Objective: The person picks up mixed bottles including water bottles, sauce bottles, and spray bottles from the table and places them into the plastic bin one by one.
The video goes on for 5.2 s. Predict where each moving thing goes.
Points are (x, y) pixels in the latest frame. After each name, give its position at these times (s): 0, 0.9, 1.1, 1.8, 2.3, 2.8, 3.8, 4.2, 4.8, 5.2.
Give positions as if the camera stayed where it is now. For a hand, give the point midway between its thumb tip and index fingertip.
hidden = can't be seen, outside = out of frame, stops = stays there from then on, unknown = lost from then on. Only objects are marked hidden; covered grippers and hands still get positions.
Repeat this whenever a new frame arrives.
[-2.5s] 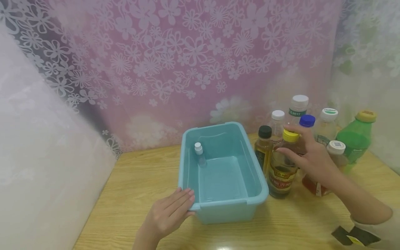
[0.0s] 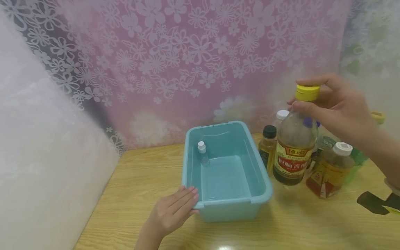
vinegar bottle with yellow cap: (296, 138) (276, 119) (271, 114) (236, 110) (226, 119) (222, 126) (221, 133) (219, 138) stops

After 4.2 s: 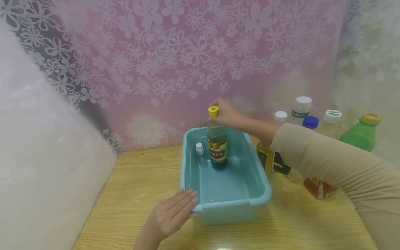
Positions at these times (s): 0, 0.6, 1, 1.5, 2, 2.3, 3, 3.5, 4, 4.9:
right hand: (215, 115) (212, 118) (214, 112) (221, 107) (234, 106) (243, 107) (260, 118) (263, 128) (264, 135) (266, 137)

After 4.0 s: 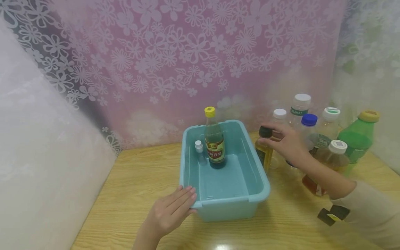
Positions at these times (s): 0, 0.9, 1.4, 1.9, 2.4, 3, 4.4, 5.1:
olive oil bottle with black cap: (264, 151) (263, 153) (264, 153) (264, 153) (268, 148) (269, 136) (235, 112) (233, 118)
right hand: (263, 133) (265, 135) (266, 136) (265, 135) (268, 128) (267, 111) (233, 87) (234, 98)

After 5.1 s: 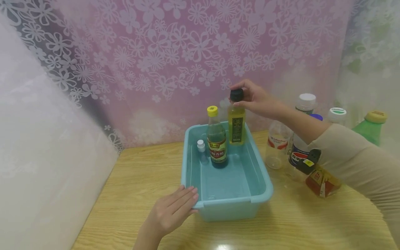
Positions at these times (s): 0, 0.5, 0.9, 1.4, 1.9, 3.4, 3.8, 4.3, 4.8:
olive oil bottle with black cap: (236, 118) (235, 127) (234, 135) (234, 140) stops
right hand: (237, 97) (236, 108) (234, 117) (233, 122) (233, 122) (265, 130) (280, 136) (307, 141) (342, 135)

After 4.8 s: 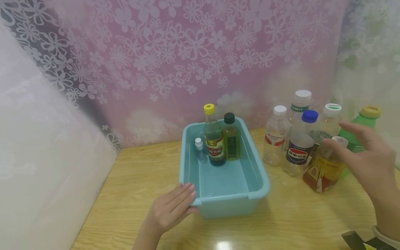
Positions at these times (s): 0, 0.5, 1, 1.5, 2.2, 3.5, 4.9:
iced tea bottle with white cap: (326, 166) (326, 166) (325, 166) (322, 168) (309, 179) (299, 161) (252, 122)
right hand: (337, 131) (339, 135) (331, 141) (328, 145) (313, 157) (327, 148) (258, 106)

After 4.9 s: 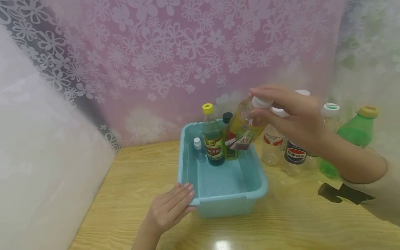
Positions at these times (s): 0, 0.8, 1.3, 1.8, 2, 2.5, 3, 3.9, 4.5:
iced tea bottle with white cap: (248, 123) (213, 135) (204, 139) (201, 141) (196, 140) (197, 146) (200, 155) (202, 161) (201, 159)
right hand: (256, 106) (205, 119) (193, 121) (195, 126) (193, 127) (192, 133) (194, 142) (196, 146) (198, 141)

